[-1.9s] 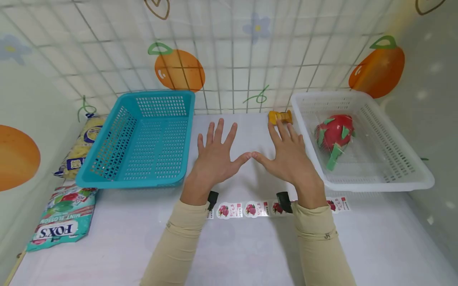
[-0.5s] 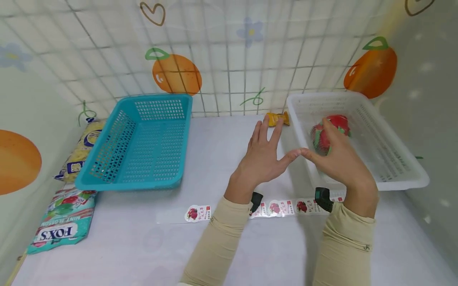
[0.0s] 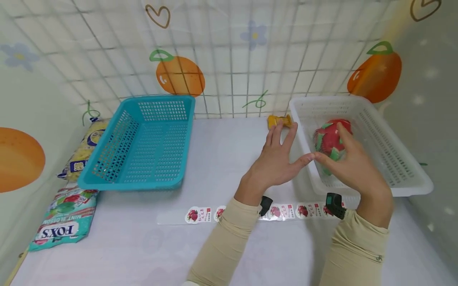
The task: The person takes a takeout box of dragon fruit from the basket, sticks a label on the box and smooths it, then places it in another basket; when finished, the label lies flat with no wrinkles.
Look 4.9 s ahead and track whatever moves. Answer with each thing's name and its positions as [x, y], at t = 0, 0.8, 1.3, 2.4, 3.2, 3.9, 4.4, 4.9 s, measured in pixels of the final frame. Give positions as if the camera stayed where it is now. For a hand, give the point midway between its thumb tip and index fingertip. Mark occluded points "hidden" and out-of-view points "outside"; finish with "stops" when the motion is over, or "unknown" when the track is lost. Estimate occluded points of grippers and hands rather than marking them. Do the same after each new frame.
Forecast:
left hand: [302, 138] [323, 150] [341, 156] [348, 163] [344, 164] [345, 165] [337, 160] [336, 159]
right hand: [324, 138] [340, 141] [359, 148] [362, 153] [357, 158] stops

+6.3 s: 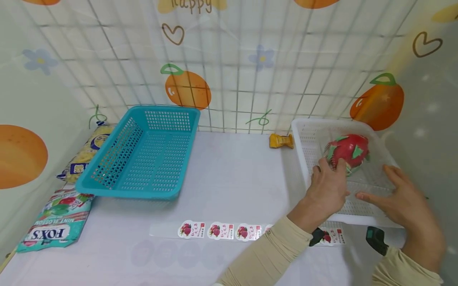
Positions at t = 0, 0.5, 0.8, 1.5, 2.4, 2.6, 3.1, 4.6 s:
clear plastic box of dragon fruit: [354, 160] [358, 158] [357, 157] [353, 154] [348, 151] [346, 150] [332, 147] [266, 150]
left hand: [344, 176] [345, 174] [344, 173] [337, 171] [332, 172] [329, 172] [316, 171] [250, 173]
right hand: [371, 176] [374, 174] [373, 173] [368, 170] [363, 170] [361, 169] [346, 167] [274, 172]

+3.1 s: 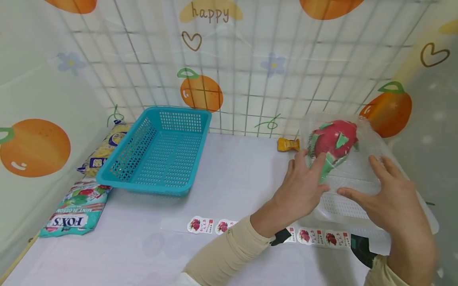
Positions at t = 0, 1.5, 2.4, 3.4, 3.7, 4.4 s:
clear plastic box of dragon fruit: [339, 149] [275, 151] [260, 156] [254, 162] stops
left hand: [324, 172] [259, 172] [244, 176] [241, 178] stops
right hand: [353, 170] [282, 172] [263, 176] [257, 178] stops

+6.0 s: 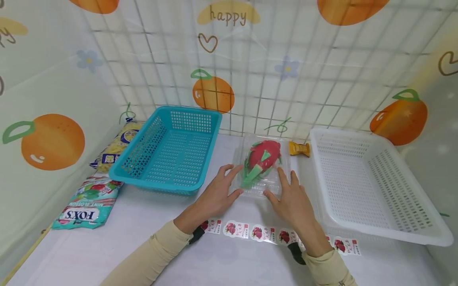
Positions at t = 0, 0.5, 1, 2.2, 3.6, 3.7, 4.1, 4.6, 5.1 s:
dragon fruit label sticker: [213, 226] [213, 226] [213, 226] [213, 226] [206, 226] [206, 226] [208, 227] [218, 213] [234, 192]
left hand: [241, 179] [236, 184] [218, 202] [187, 220] stops
right hand: [271, 180] [274, 178] [264, 178] [223, 204] [202, 225] [203, 224] [206, 220] [215, 211] [233, 184]

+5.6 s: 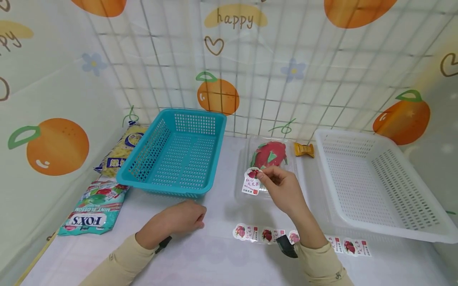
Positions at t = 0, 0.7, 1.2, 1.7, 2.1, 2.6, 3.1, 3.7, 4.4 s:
dragon fruit label sticker: [252, 181] [261, 179] [263, 180] [271, 177] [273, 169] [275, 165] [275, 160] stops
left hand: [199, 225] [238, 198] [258, 171] [272, 165] [273, 159] [275, 155] [274, 150] stops
right hand: [256, 177] [265, 174] [267, 174] [274, 169] [271, 173] [275, 175] [276, 173] stops

